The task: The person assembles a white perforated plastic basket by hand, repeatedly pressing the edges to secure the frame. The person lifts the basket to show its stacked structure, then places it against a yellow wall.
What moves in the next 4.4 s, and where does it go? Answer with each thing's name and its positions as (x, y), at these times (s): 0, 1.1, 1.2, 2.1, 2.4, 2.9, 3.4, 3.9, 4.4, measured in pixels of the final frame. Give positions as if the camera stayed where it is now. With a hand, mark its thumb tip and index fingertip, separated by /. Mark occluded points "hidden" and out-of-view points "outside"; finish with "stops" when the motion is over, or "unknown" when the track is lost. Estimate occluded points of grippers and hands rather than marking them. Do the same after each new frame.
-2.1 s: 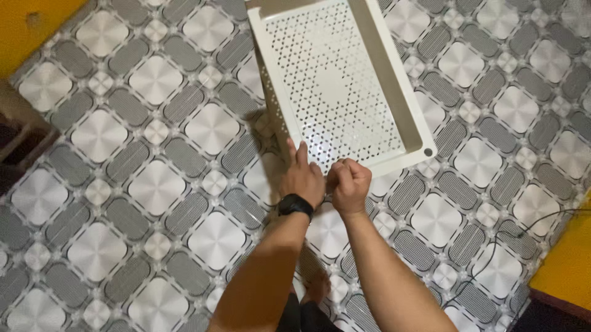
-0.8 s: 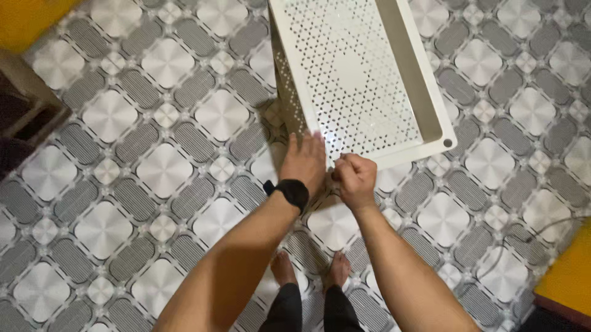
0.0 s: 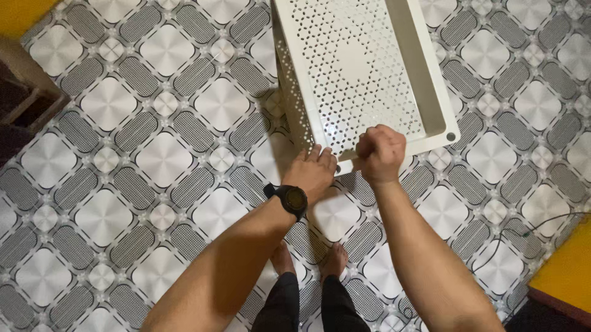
white perforated plastic stacked basket unit: (352, 62) (342, 67) (340, 65) (348, 63) (352, 65) (356, 62) (348, 63) stops
left hand: (321, 171)/(329, 154) (320, 184)/(321, 162) (321, 183)/(320, 161) (317, 181)/(323, 158) (317, 185)/(327, 160) (347, 177)/(324, 169) (344, 173)/(340, 174) (333, 174)/(331, 166) (333, 176)/(333, 163)
right hand: (369, 132)/(372, 142) (488, 116)/(478, 133) (474, 112)/(473, 127) (336, 157)/(337, 173) (347, 157)/(339, 168) (409, 129)/(399, 145) (449, 127)/(450, 140) (463, 108)/(465, 127) (419, 128)/(421, 150)

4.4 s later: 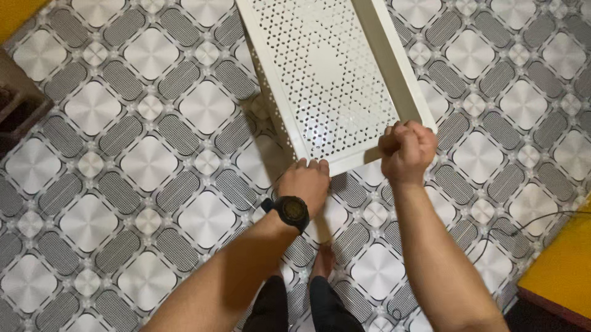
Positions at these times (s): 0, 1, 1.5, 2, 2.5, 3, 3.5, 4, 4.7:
left hand: (316, 179)/(315, 165) (313, 181)/(310, 133) (313, 176)/(321, 148) (311, 176)/(321, 151) (309, 182)/(320, 154) (314, 182)/(315, 154) (315, 185)/(314, 156) (320, 186)/(315, 159) (319, 183)/(307, 145)
right hand: (397, 129)/(401, 151) (337, 141)/(334, 160) (344, 142)/(337, 157) (346, 121)/(353, 115) (396, 99)/(404, 94) (442, 88)/(460, 75) (432, 87)/(450, 76) (344, 125)/(354, 114) (319, 168)/(326, 187)

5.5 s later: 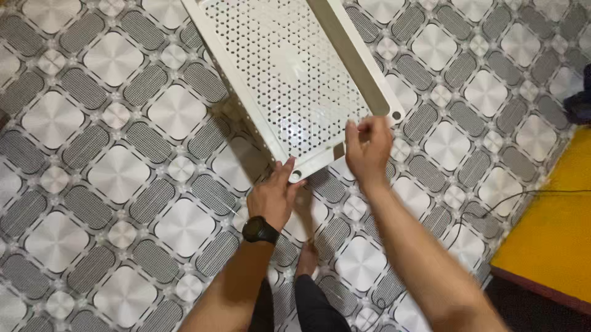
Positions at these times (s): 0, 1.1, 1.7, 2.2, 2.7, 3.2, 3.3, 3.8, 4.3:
white perforated plastic stacked basket unit: (288, 63) (334, 86) (329, 67) (354, 71) (351, 69) (355, 69) (358, 71) (351, 75) (351, 76)
left hand: (301, 183)/(292, 159) (271, 170)/(260, 139) (319, 202)/(316, 165) (282, 161)/(288, 139) (282, 146)/(284, 145) (292, 143)/(294, 141) (296, 148)/(299, 144) (317, 183)/(326, 129) (307, 165)/(317, 130)
right hand: (349, 132)/(362, 135) (331, 146)/(372, 131) (369, 123)/(387, 96) (355, 139)/(356, 142) (412, 126)/(399, 150) (381, 155)/(377, 168) (379, 154)/(381, 170) (376, 146)/(371, 159) (330, 155)/(324, 173)

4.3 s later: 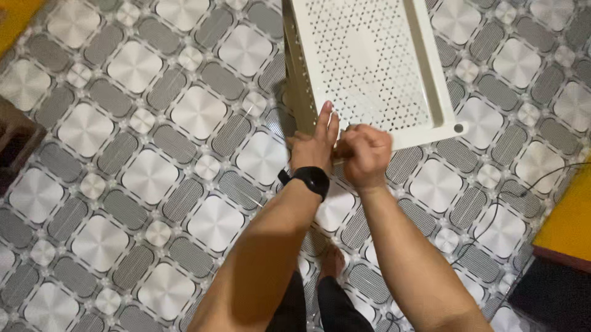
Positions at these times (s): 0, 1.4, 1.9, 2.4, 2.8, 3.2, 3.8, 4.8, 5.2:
white perforated plastic stacked basket unit: (363, 50) (336, 50) (331, 48) (335, 55) (333, 60) (336, 61) (338, 64) (343, 57) (342, 58)
left hand: (325, 147)/(332, 111) (325, 159)/(304, 114) (316, 163)/(302, 114) (312, 182)/(306, 111) (315, 145)/(266, 122) (324, 150)/(304, 146) (323, 152)/(305, 149) (314, 120)/(301, 90) (313, 121)/(300, 92)
right hand: (350, 133)/(345, 152) (419, 107)/(420, 120) (417, 108)/(413, 122) (339, 117)/(349, 128) (324, 125)/(333, 129) (332, 126)/(337, 129) (333, 122)/(340, 126) (324, 143)/(333, 160) (378, 128)/(379, 144)

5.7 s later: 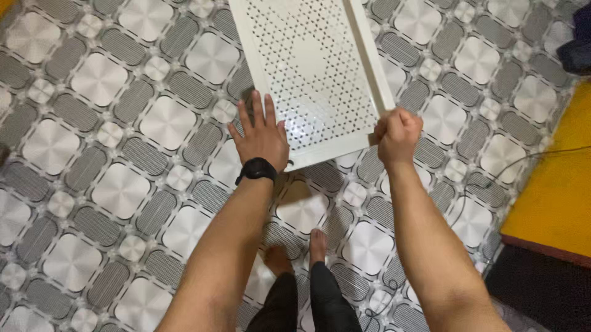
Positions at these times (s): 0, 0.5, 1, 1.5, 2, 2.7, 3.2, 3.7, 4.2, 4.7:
right hand: (392, 116)/(387, 130) (363, 111)/(358, 132) (302, 156)/(306, 171) (372, 126)/(369, 144) (426, 91)/(419, 108) (357, 132)/(347, 148) (304, 151)/(310, 168) (338, 136)/(338, 149) (421, 109)/(422, 129) (302, 158)/(313, 173)

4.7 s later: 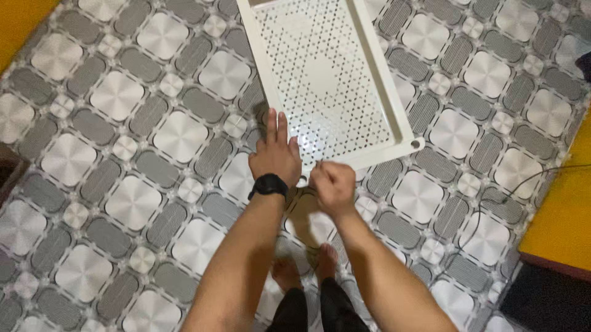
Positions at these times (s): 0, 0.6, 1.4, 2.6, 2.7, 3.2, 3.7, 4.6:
white perforated plastic stacked basket unit: (320, 75) (317, 74) (326, 75) (325, 82) (323, 81) (314, 79) (307, 62) (309, 74)
left hand: (294, 142)/(280, 115) (295, 138)/(284, 115) (305, 166)/(300, 137) (307, 177)/(298, 150) (305, 180)/(296, 151) (292, 174)/(282, 147) (290, 172)/(288, 161) (256, 80)/(268, 107)
right hand: (312, 169)/(323, 185) (318, 159)/(329, 174) (322, 159)/(325, 174) (364, 152)/(360, 167) (375, 149)/(375, 165) (427, 119)/(431, 125) (409, 128)/(394, 123) (403, 61)/(386, 72)

